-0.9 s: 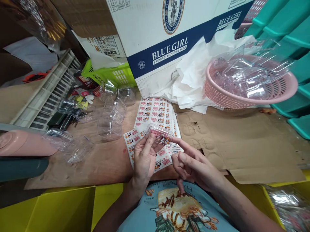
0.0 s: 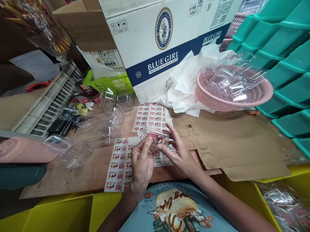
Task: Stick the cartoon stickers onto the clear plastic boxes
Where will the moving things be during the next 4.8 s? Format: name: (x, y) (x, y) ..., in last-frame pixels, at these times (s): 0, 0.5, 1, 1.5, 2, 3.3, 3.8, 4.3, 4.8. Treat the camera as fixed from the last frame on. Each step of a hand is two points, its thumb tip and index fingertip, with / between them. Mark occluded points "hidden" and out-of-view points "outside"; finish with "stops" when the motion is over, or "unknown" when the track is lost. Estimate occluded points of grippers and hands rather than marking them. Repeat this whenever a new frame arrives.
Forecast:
clear plastic box: (155, 138) (160, 137) (225, 131) stops
cartoon sticker sheet: (124, 164) (124, 164) (126, 162) (127, 163) (125, 164) (145, 164) (154, 143) (135, 128) (135, 128)
cartoon sticker: (157, 139) (162, 137) (223, 134) stops
cartoon sticker: hidden hidden hidden hidden hidden hidden (139, 125) (153, 129) (164, 148)
left hand: (153, 140)/(152, 138) (157, 149)/(156, 139) (147, 158)/(147, 145) (128, 153)/(124, 149) (130, 149)/(129, 148) (149, 138)/(151, 134) (132, 125)/(133, 127) (141, 127)/(143, 127) (144, 150)/(154, 149)
right hand: (160, 145)/(166, 124) (177, 135)/(172, 126) (178, 142)/(175, 134) (141, 151)/(135, 135) (141, 148)/(139, 134) (152, 136)/(150, 140) (167, 122)/(164, 121) (167, 122)/(161, 128) (166, 138)/(166, 146)

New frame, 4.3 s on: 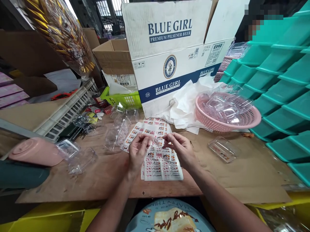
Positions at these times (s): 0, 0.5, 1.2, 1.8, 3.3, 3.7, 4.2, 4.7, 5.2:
clear plastic box: (82, 161) (82, 161) (81, 166) (148, 165) (157, 156) (156, 157) (158, 157) (156, 159) (158, 160)
cartoon sticker: (158, 140) (166, 158) (164, 139) (156, 120) (160, 159) stops
left hand: (148, 138)/(149, 138) (148, 159)/(158, 158) (95, 163)/(94, 165) (140, 151)/(147, 157) (160, 163)/(160, 154) (160, 163)/(159, 156) (158, 160)/(158, 157) (155, 158)/(157, 160) (157, 159)/(159, 161)
right hand: (170, 135)/(165, 140) (169, 148)/(168, 157) (164, 152)/(164, 139) (156, 181)/(159, 129) (179, 172)/(165, 158) (176, 171)/(165, 159) (172, 171)/(163, 159) (168, 166)/(163, 159) (166, 157)/(168, 163)

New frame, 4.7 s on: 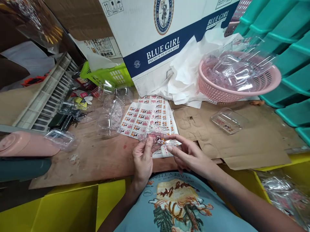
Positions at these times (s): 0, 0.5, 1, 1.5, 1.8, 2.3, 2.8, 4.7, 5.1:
clear plastic box: (154, 140) (157, 140) (162, 134) (206, 115) (213, 116) stops
cartoon sticker sheet: (137, 121) (137, 121) (137, 121) (137, 121) (140, 123) (153, 138) (150, 139) (139, 138) (139, 138)
cartoon sticker: (156, 140) (158, 139) (162, 138) (193, 127) (213, 120) stops
cartoon sticker: hidden hidden hidden hidden hidden hidden (151, 117) hidden (149, 99)
left hand: (152, 139)/(155, 142) (155, 140)/(158, 142) (168, 141)/(168, 138) (130, 139)/(125, 128) (140, 145)/(143, 140) (145, 133)/(139, 122) (148, 125)/(147, 123) (83, 142)/(47, 134) (65, 146)/(67, 142)
right hand: (167, 147)/(162, 139) (165, 137)/(168, 142) (170, 137)/(170, 123) (191, 124)/(196, 104) (154, 121)/(154, 113) (150, 116)/(143, 107) (155, 118)/(153, 115) unknown

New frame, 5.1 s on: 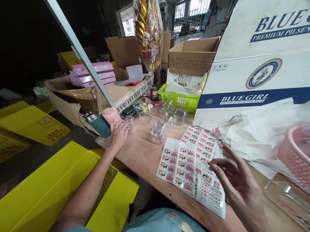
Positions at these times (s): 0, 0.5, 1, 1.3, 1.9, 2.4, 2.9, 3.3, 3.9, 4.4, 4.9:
clear plastic box: (128, 122) (128, 119) (172, 161) (204, 168) (216, 163) (224, 167) (228, 168) (231, 170) (239, 174) (240, 168) (299, 197)
cartoon sticker sheet: (178, 165) (178, 165) (178, 165) (178, 165) (178, 165) (178, 165) (178, 165) (178, 165) (178, 165) (178, 165) (178, 157)
cartoon sticker: (218, 137) (209, 144) (217, 131) (234, 120) (221, 163) (218, 171) (217, 171) (217, 171) (218, 173) (217, 167) hidden
left hand: (129, 130)/(130, 128) (133, 128)/(126, 116) (165, 165)/(176, 144) (187, 155)/(193, 143) (215, 168)/(215, 160) (220, 178)/(220, 170) (219, 179)/(219, 170) (217, 178)/(217, 169) (212, 168)/(211, 167) (212, 164)/(210, 164) (198, 169)/(201, 158)
right hand: (215, 165)/(224, 145) (209, 170)/(214, 150) (208, 147)/(218, 134) (217, 147)/(230, 128) (256, 215)/(234, 174) (249, 213)/(228, 178) (246, 208)/(225, 177) (244, 205)/(225, 176) (234, 197)/(223, 176) (222, 199)/(224, 173) (269, 199)/(293, 185)

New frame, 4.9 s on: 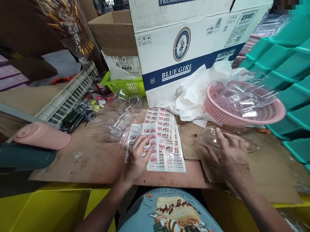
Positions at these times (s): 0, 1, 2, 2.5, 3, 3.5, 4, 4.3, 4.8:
clear plastic box: (212, 137) (196, 137) stops
clear plastic box: (130, 136) (130, 136) (130, 136) (130, 136) (130, 136) (130, 136) (130, 136) (130, 136) (140, 149)
cartoon sticker sheet: (141, 144) (164, 145) (166, 158) (161, 153) (167, 137) (163, 136) stops
cartoon sticker: hidden hidden hidden hidden (186, 124) (179, 133) (171, 141) (173, 138) (169, 128)
left hand: (157, 148)/(158, 137) (152, 144)/(150, 129) (152, 143)/(153, 138) (155, 144)/(154, 142) (158, 131)/(158, 127) (162, 131)/(168, 129) (173, 136)/(177, 141) (175, 145)/(176, 138) (137, 158)/(136, 160)
right hand: (204, 144)/(212, 128) (165, 124)/(167, 127) (164, 132)/(165, 125) (157, 143)/(156, 141) (193, 128)/(190, 130) (196, 141)/(193, 137) (184, 154)/(178, 148) (182, 143)/(181, 144) (162, 168)/(167, 137)

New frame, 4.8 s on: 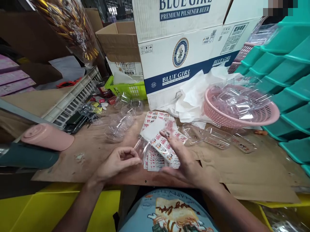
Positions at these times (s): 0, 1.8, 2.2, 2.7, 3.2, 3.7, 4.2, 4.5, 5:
clear plastic box: (141, 149) (159, 145) (156, 144) (187, 159) (226, 161) stops
cartoon sticker sheet: (162, 137) (162, 137) (162, 137) (162, 137) (167, 140) (161, 151) (158, 148) (161, 146) (163, 148)
cartoon sticker: (169, 129) (161, 149) (159, 147) (187, 161) (224, 166) stops
left hand: (139, 157)/(137, 160) (162, 154)/(162, 147) (159, 145)/(162, 146) (182, 158)/(183, 156) (171, 133)/(169, 119) (155, 135)/(156, 135) (151, 141)/(153, 143) (150, 140)/(151, 142) (156, 139)/(159, 140)
right hand: (163, 166)/(167, 136) (179, 167)/(168, 153) (168, 167)/(169, 147) (194, 161)/(198, 137) (183, 141)/(180, 130) (168, 131)/(165, 126) (153, 139)/(152, 143) (169, 126)/(167, 131) (163, 135)/(163, 138)

